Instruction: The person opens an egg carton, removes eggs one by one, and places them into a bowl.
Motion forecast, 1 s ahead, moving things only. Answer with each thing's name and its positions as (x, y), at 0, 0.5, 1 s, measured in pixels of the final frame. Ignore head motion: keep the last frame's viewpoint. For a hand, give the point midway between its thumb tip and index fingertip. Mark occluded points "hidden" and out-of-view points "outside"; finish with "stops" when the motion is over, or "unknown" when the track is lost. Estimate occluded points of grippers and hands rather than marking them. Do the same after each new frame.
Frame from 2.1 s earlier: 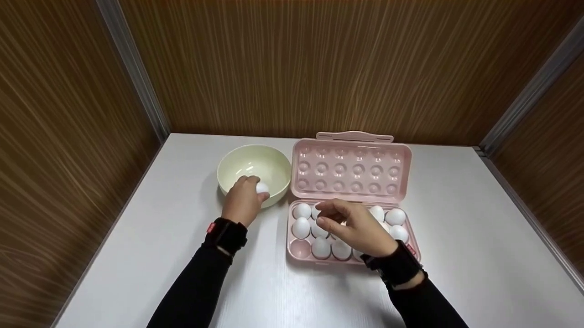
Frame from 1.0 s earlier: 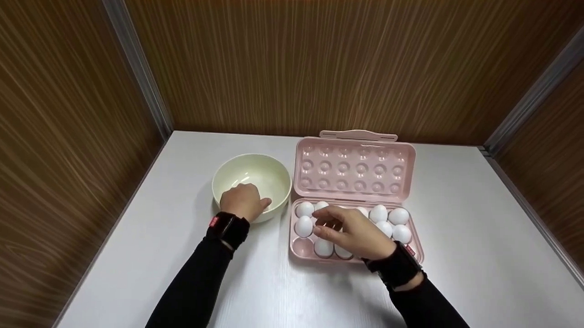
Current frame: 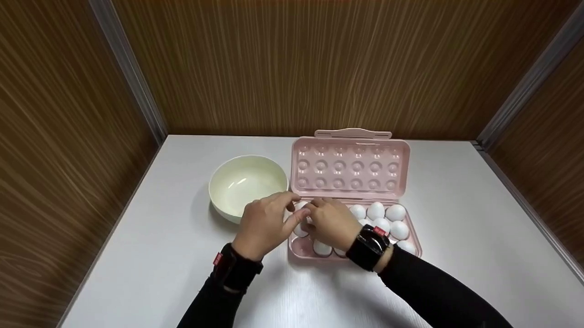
white egg: (301, 227) (300, 226) (308, 213)

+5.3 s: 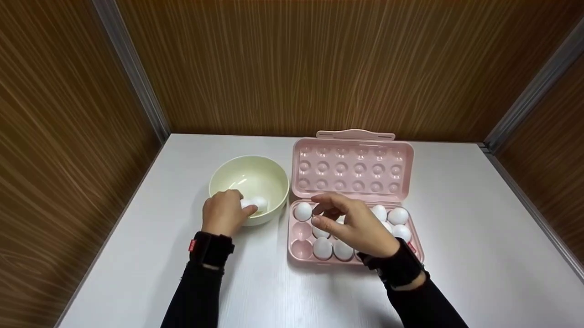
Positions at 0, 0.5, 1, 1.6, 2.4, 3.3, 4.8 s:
white egg: (303, 211) (303, 211) (303, 211) (303, 211) (302, 211) (297, 202) (320, 206)
left hand: (255, 202) (255, 203) (263, 206) (288, 187) (294, 202) (301, 206) (328, 205)
right hand: (317, 209) (317, 208) (318, 209) (320, 208) (307, 205) (303, 202) (325, 200)

